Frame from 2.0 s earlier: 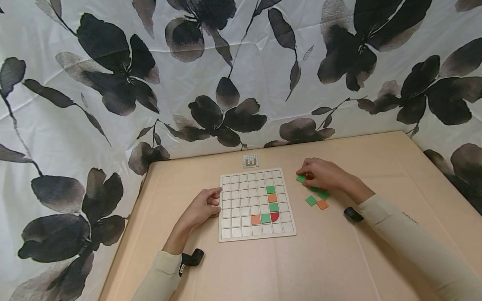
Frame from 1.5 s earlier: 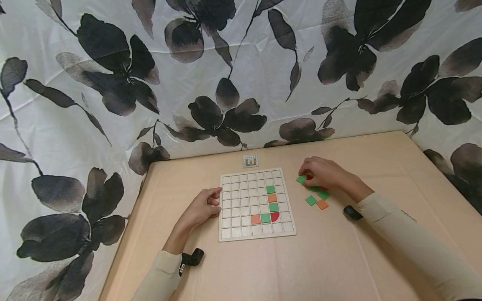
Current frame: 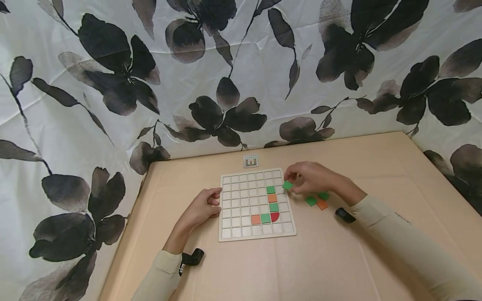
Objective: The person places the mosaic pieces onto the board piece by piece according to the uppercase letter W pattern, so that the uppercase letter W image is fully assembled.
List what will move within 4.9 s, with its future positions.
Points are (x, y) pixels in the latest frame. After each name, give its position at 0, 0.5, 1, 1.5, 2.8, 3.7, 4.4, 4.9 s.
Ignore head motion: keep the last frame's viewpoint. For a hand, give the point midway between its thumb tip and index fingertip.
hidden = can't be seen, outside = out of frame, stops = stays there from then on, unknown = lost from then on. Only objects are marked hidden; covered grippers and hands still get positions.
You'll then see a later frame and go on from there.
green square tile: (288, 186) (281, 191) (274, 197) (269, 199) (257, 208) stops
right hand: (287, 187) (280, 193) (274, 198) (268, 200) (257, 209) (254, 212) (262, 208) (270, 203)

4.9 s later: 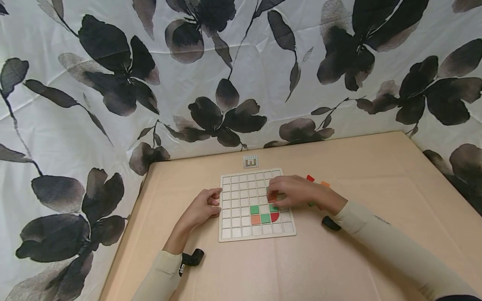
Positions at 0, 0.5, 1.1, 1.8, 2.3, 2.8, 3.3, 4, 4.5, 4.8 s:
orange square tile: (323, 205) (323, 205) (323, 205) (323, 205) (321, 199) (318, 193) (316, 192) (315, 190) (310, 185) (305, 182)
right hand: (270, 204) (284, 198) (300, 197) (314, 199) (320, 201) (315, 195) (317, 196) (316, 193) (311, 186) (306, 185)

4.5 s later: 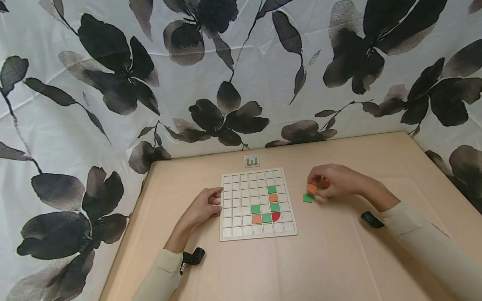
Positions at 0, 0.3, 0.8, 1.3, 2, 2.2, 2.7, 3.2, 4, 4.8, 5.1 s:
orange square tile: (312, 189) (307, 187) (297, 187) (287, 189) (277, 191) (274, 192) (267, 194) (260, 196) (257, 199) stops
right hand: (313, 190) (307, 189) (297, 189) (288, 190) (276, 193) (273, 194) (265, 196) (260, 198) (256, 199) stops

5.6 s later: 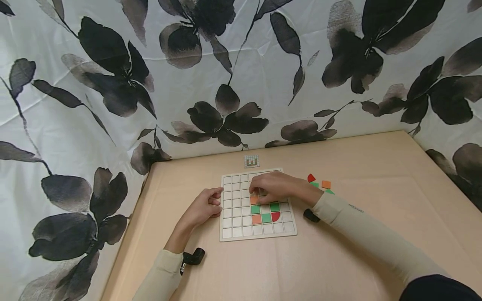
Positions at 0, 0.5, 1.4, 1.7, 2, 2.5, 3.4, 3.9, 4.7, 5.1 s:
right hand: (253, 200) (265, 195) (294, 189) (302, 187) (309, 185) (318, 186) (325, 186) (326, 186) (326, 184) (322, 181)

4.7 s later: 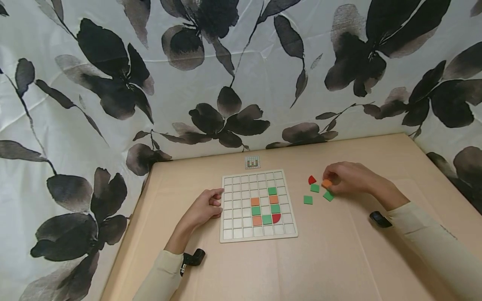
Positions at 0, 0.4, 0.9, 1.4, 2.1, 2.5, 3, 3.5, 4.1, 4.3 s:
orange square tile: (327, 184) (322, 181) (312, 180) (301, 180) (290, 182) (281, 184) (270, 189) (262, 194) (253, 199) (250, 199)
right hand: (327, 186) (323, 183) (312, 182) (301, 181) (290, 182) (280, 186) (269, 191) (260, 196) (251, 201) (247, 203)

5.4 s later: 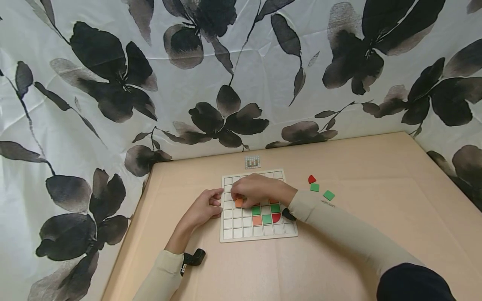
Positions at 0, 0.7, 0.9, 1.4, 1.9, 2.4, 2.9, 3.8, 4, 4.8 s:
right hand: (238, 204) (237, 205) (238, 202) (248, 200) (261, 197) (274, 196) (287, 194) (308, 191) (311, 191) (315, 192)

